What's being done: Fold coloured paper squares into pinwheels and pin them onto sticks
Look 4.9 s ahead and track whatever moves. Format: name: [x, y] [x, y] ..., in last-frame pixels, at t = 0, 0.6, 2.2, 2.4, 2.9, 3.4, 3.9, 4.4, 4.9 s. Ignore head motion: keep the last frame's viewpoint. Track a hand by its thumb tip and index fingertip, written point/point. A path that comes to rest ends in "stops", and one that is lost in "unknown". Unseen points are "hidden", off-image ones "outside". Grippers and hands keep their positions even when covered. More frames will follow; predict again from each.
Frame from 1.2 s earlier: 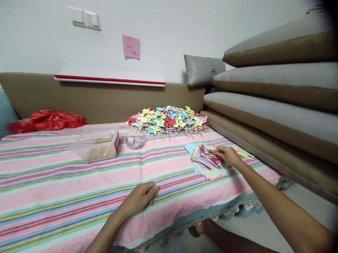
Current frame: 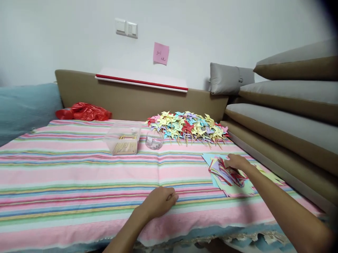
yellow paper square: [224, 158] [229, 157] [249, 161] [259, 151] [189, 170] [179, 168] [185, 165] [184, 166] [190, 173]
left hand: [177, 196]/[169, 204] [178, 198]/[170, 205] [179, 197]/[172, 201] [179, 196]/[172, 201] [192, 166]/[190, 167] [182, 165]/[178, 162] [188, 171]/[186, 169] [188, 171]/[185, 172] [192, 176]/[188, 174]
right hand: [222, 161]/[225, 161] [223, 160]/[227, 163] [254, 157]/[255, 160] [260, 153]/[260, 155] [197, 162]/[195, 167] [188, 183]/[187, 172] [191, 174]/[190, 176] [190, 175]/[189, 178] [194, 175]/[189, 172]

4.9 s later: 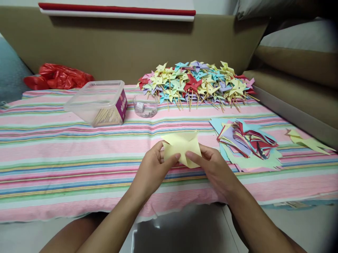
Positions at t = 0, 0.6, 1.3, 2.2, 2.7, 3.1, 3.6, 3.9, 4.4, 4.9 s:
yellow paper square: [182, 148] [183, 148] [181, 147] [152, 132] [164, 136] [165, 136] [166, 137] [174, 141] [179, 154] [184, 139]
left hand: [184, 153]/[179, 150] [184, 153]/[179, 145] [182, 151]/[176, 145] [150, 133]/[154, 138] [165, 140]/[163, 153] [168, 142]/[168, 148] [168, 142]/[165, 153] [171, 145]/[158, 162] [172, 155]/[164, 169] [172, 149]/[167, 138]
right hand: [187, 152]/[181, 146] [184, 150]/[181, 149] [182, 150]/[179, 148] [167, 150]/[170, 125] [173, 143]/[174, 144] [171, 143]/[175, 147] [168, 145]/[178, 141] [177, 145]/[175, 138] [174, 157]/[171, 152] [181, 142]/[179, 136]

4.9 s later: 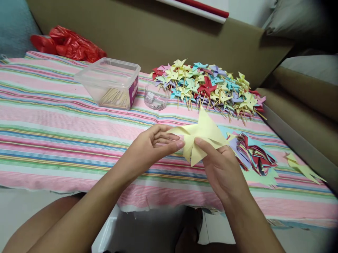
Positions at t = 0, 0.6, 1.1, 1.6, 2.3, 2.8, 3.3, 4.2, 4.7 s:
yellow paper square: [199, 137] [181, 134] [171, 127] [179, 133] [185, 134] [185, 137] [191, 137] [170, 131] [171, 130]
left hand: [187, 144]/[180, 133] [179, 130]/[178, 139] [169, 126]/[169, 136] [179, 134]/[174, 143] [186, 139]/[181, 144] [185, 137]/[172, 150] [187, 140]/[182, 134] [169, 127]/[170, 133] [174, 131]/[171, 140]
right hand: [196, 139]/[193, 133] [190, 137]/[186, 129] [178, 146]/[176, 146] [184, 140]/[181, 143] [184, 141]/[184, 146] [183, 142]/[189, 135] [192, 137]/[188, 132] [186, 144]/[197, 135] [183, 141]/[180, 141]

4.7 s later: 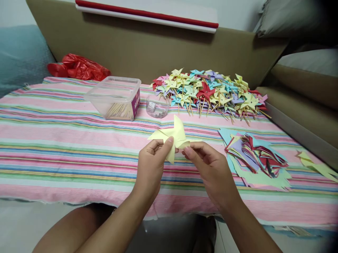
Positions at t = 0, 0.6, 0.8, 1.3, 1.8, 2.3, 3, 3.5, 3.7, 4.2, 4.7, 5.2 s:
yellow paper square: [172, 138] [181, 141] [182, 141] [179, 137] [112, 79] [91, 89] [88, 88] [131, 103] [135, 103] [147, 107] [156, 112] [177, 124]
left hand: [176, 139]/[174, 147] [184, 143]/[181, 151] [185, 143]/[182, 152] [178, 136]/[176, 149] [111, 82]/[110, 77] [85, 86]/[90, 86] [84, 86]/[91, 87] [130, 98]/[135, 106] [135, 100]/[137, 108] [148, 105]/[147, 113] [156, 110]/[155, 118] [175, 127]/[167, 137]
right hand: [185, 148]/[182, 148] [188, 147]/[189, 149] [188, 148]/[188, 150] [205, 138]/[203, 137] [169, 119]/[169, 121] [153, 111]/[156, 110] [154, 111]/[156, 110] [181, 141]/[184, 144] [181, 142]/[182, 140] [194, 159]/[175, 143] [190, 147]/[183, 146] [184, 133]/[183, 132]

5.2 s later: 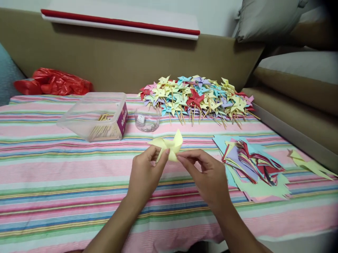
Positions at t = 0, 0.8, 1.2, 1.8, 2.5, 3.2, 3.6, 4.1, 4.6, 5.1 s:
yellow paper square: [171, 147] [176, 148] [177, 151] [179, 151] [181, 151] [182, 154] [181, 155] [182, 156] [180, 168] [179, 165]
left hand: [169, 151]/[162, 162] [175, 155]/[172, 163] [175, 156]/[172, 165] [177, 156]/[178, 160] [179, 158]/[181, 157] [178, 160]/[180, 156] [176, 159]/[179, 157] [176, 160]/[178, 161] [169, 163]/[181, 162] [171, 163]/[178, 161]
right hand: [181, 157]/[179, 156] [180, 158]/[179, 158] [181, 159]/[181, 160] [183, 157]/[182, 157] [182, 156]/[182, 148] [183, 157]/[181, 150] [182, 158]/[182, 154] [182, 157]/[182, 156] [188, 163]/[184, 163] [184, 162]/[180, 161]

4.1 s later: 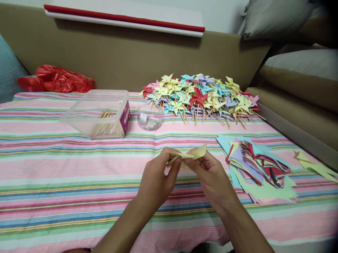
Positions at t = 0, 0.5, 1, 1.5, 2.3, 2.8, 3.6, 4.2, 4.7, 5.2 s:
yellow paper square: [186, 155] [185, 167] [184, 164] [194, 149] [194, 145] [190, 147] [245, 135] [290, 183] [277, 179] [270, 173]
thin wooden stick: hidden hidden hidden hidden hidden [108, 109] [194, 128] [214, 151] [215, 154] [222, 155]
left hand: [180, 159]/[182, 160] [174, 161]/[186, 161] [176, 162]/[183, 160] [123, 121]/[121, 117] [124, 120]/[115, 120] [112, 96]/[107, 95] [192, 147]/[197, 149] [191, 163]/[201, 166] [192, 168]/[203, 167] [189, 167]/[209, 165]
right hand: [186, 157]/[187, 155] [193, 162]/[190, 162] [189, 161]/[185, 160] [192, 150]/[188, 147] [193, 143]/[187, 144] [190, 146]/[185, 145] [241, 136]/[233, 137] unknown

